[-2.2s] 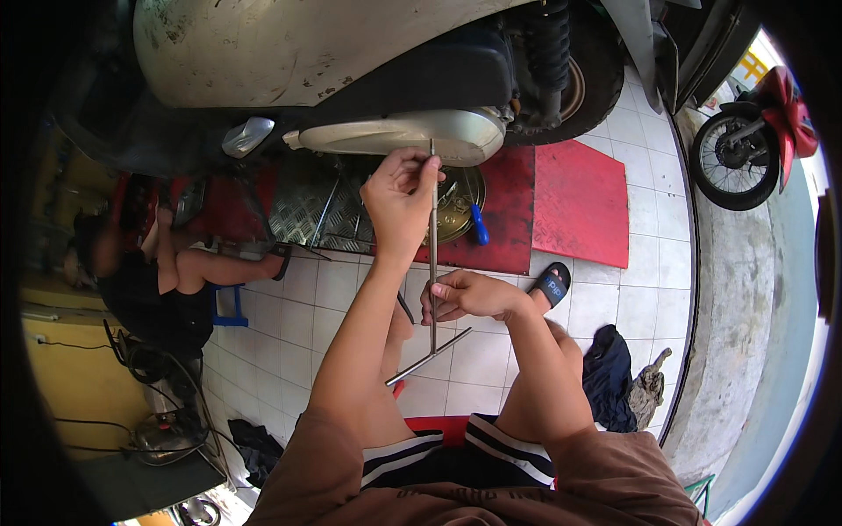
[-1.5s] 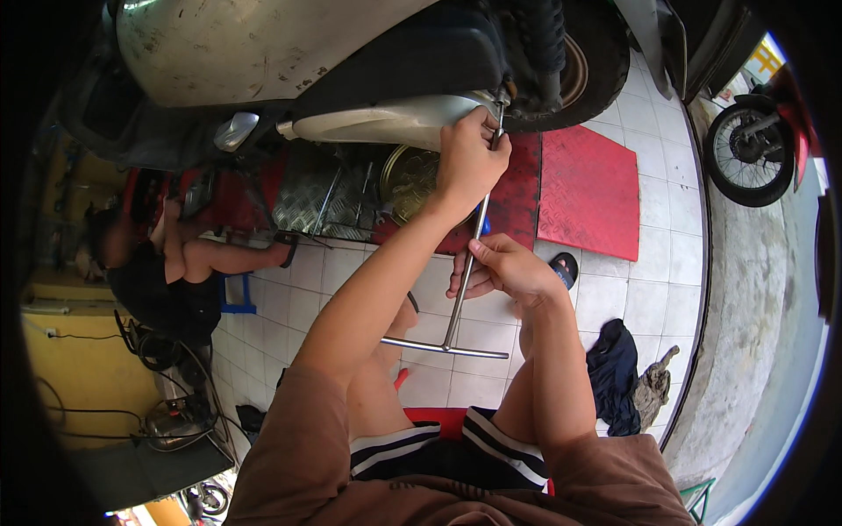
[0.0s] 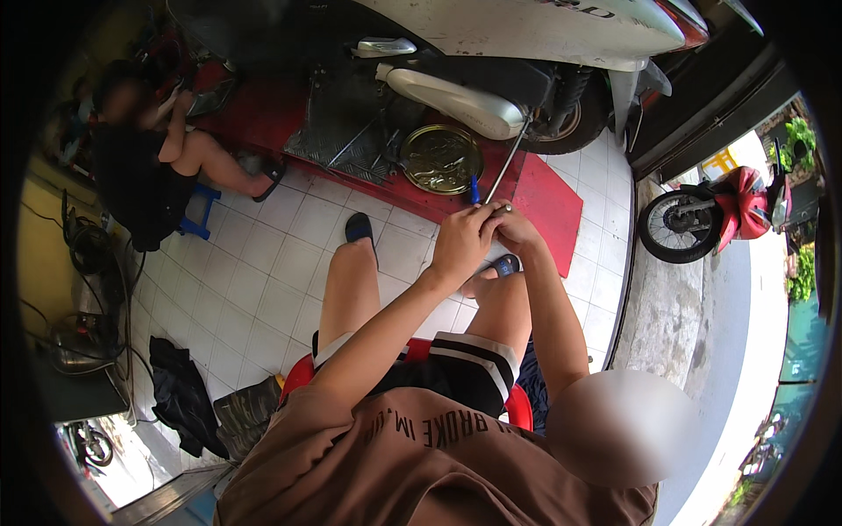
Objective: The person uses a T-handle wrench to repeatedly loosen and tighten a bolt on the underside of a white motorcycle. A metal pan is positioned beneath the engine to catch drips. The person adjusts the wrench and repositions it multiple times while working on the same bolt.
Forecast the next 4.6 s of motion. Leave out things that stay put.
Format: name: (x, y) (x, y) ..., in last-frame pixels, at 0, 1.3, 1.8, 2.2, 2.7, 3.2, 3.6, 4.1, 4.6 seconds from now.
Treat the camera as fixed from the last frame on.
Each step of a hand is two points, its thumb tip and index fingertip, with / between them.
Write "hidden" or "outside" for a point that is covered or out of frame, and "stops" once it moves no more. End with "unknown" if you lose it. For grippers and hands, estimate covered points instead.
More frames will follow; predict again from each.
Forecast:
steel T-handle wrench: (501, 175) (510, 172) (500, 169) (511, 168) (510, 160) (510, 158) (507, 154) (489, 171) (501, 167)
left hand: (497, 214)/(496, 204) (505, 250)/(505, 202) (478, 241)/(456, 193) (501, 241)/(479, 193) (485, 244)/(482, 202) (512, 238)/(499, 195) (490, 215)/(488, 172) (463, 219)/(454, 218) (438, 191)/(468, 187)
right hand: (478, 205)/(478, 214) (492, 185)/(494, 194) (488, 172)/(493, 184) (497, 173)/(500, 185) (495, 165)/(496, 176) (494, 159)/(495, 169) (493, 154)/(490, 162) (487, 162)/(482, 169) (500, 158)/(495, 166)

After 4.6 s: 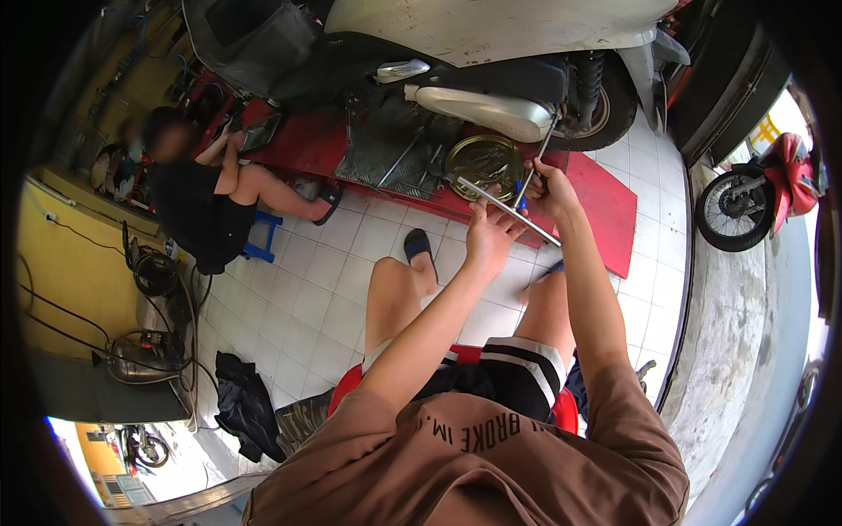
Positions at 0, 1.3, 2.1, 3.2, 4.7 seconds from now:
steel T-handle wrench: (534, 167) (504, 232) (508, 200) (481, 187) (470, 203)
small metal bolt: hidden hidden hidden (427, 150) (438, 136)
left hand: (474, 198)/(504, 192) (516, 262)/(518, 251) (467, 195)/(466, 189) (432, 154)/(435, 155) (456, 159)/(448, 147)
right hand: (535, 158)/(530, 167) (506, 238)/(503, 239) (520, 206)/(533, 223) (504, 201)/(520, 220) (476, 224)/(473, 231)

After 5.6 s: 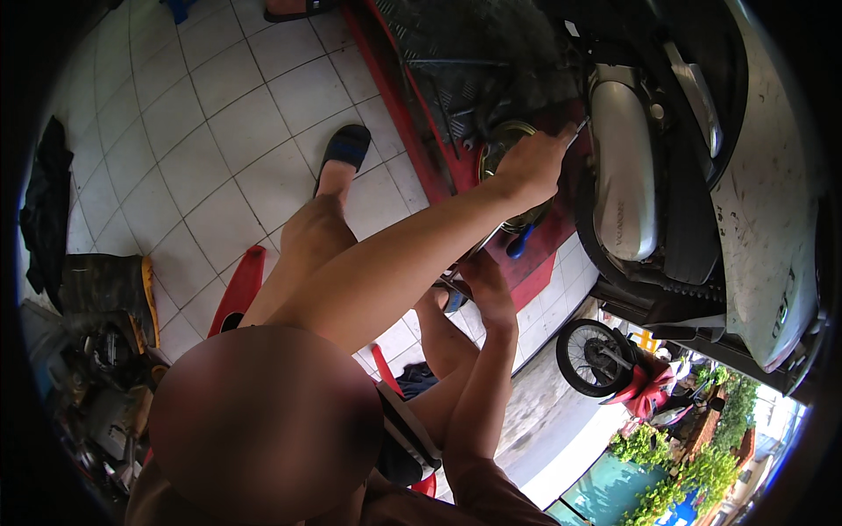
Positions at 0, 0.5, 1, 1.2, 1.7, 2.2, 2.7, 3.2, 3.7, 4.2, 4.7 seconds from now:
steel T-handle wrench: (493, 233) (502, 235) (544, 233) (566, 255) (605, 283) (622, 288) (628, 289) (598, 239) (632, 254) (618, 237) (618, 246)
small metal bolt: (583, 124) (584, 111) (611, 123) (637, 169) hidden hidden hidden hidden hidden hidden hidden
left hand: (550, 170)/(567, 126) (559, 157)/(570, 114) (586, 175)/(600, 128) (612, 212)/(625, 175) (646, 227)/(650, 196) (654, 222)/(652, 194) (664, 216)/(656, 192) (541, 229)/(505, 262) (587, 329)/(609, 301) (510, 323)/(535, 279) (508, 355)/(548, 302)
right hand: (460, 263)/(458, 247) (486, 248)/(477, 253) (520, 267)/(494, 282) (534, 289)/(503, 304) (593, 312)/(568, 321) (619, 318)/(591, 329) (634, 304)/(607, 315) (607, 244)/(580, 248) (564, 254)/(543, 240) (576, 242)/(555, 229) (585, 249)/(564, 224)

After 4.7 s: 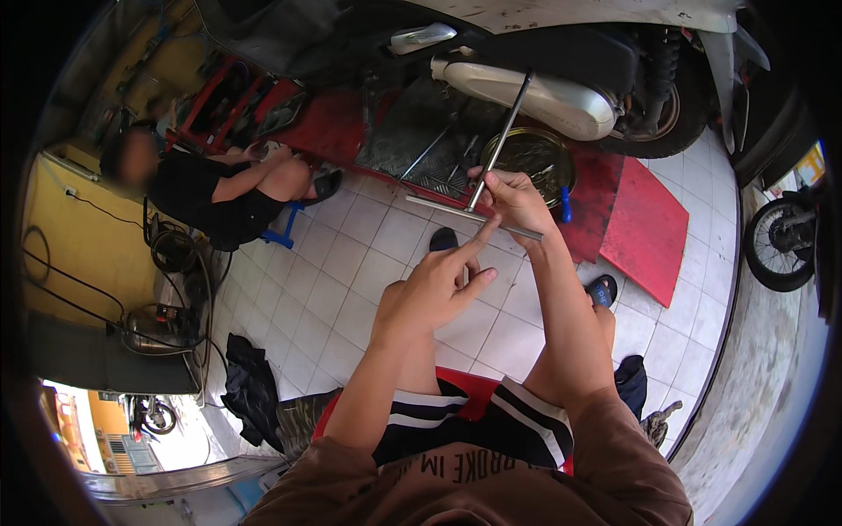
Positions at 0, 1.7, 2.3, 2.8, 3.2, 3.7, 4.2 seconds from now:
left hand: (488, 279)/(486, 225) (478, 257)/(454, 199) (504, 269)/(485, 213) (469, 197)/(491, 198) (504, 207)/(506, 203) (474, 206)/(474, 188) (492, 213)/(488, 194)
right hand: (485, 174)/(468, 177) (496, 163)/(474, 167) (501, 160)/(479, 163) (504, 158)/(480, 162) (505, 154)/(484, 158) (491, 158)/(472, 162) (496, 157)/(484, 171)

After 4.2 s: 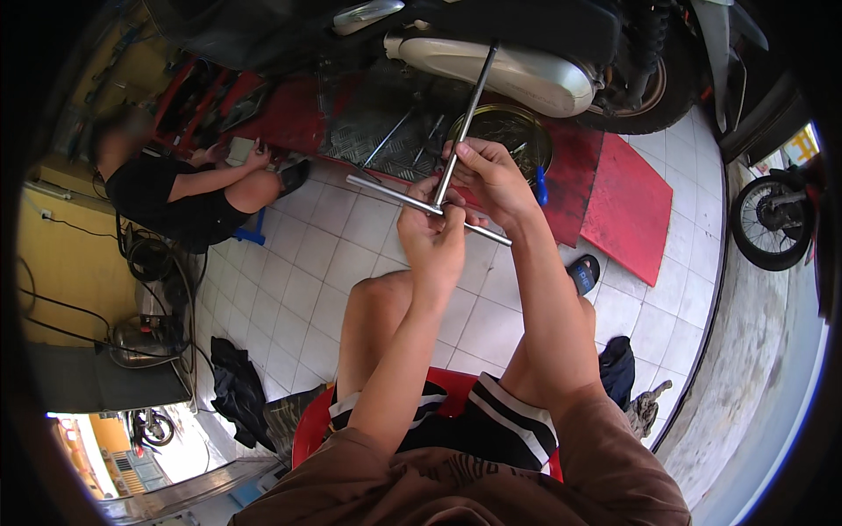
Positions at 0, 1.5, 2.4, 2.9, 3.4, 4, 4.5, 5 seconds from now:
steel T-handle wrench: (463, 131) (532, 186) (528, 179) (506, 175) (486, 170) (481, 187) stops
small metal bolt: hidden hidden (438, 157) (412, 149) (403, 142) (402, 137) (411, 135) (408, 130)
left hand: (455, 205)/(450, 183) (478, 186)/(468, 183) (431, 159)/(438, 157) (418, 149)/(424, 149) (412, 146)/(414, 144) (410, 138)/(414, 138) (417, 139)/(424, 139) (416, 137)/(422, 136)
right hand: (457, 141)/(445, 157) (547, 199)/(557, 206) (547, 192)/(556, 199) (530, 183)/(544, 195) (509, 183)/(522, 198) (506, 203)/(516, 214) (513, 201)/(521, 211) (508, 202)/(513, 213)

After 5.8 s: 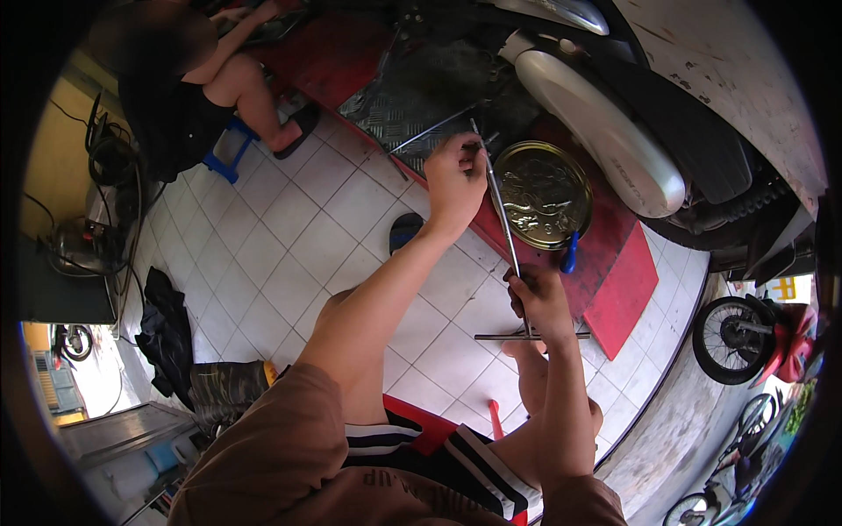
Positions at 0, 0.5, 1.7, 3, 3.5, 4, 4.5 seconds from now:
steel T-handle wrench: (508, 239) (504, 246) (540, 215) (525, 170) (485, 150) (468, 137) (485, 132)
left hand: (481, 149)/(475, 137) (497, 182)/(488, 144) (580, 116)/(579, 83) (468, 102)/(468, 103) (360, 159)/(390, 155) (437, 288)/(420, 154) (439, 327)/(454, 228)
right hand: (512, 278)/(508, 284) (498, 291)/(501, 290) (510, 282)/(501, 301) (505, 225)/(470, 243) (470, 164)/(447, 182) (475, 145)/(459, 157) (502, 131)/(472, 131)

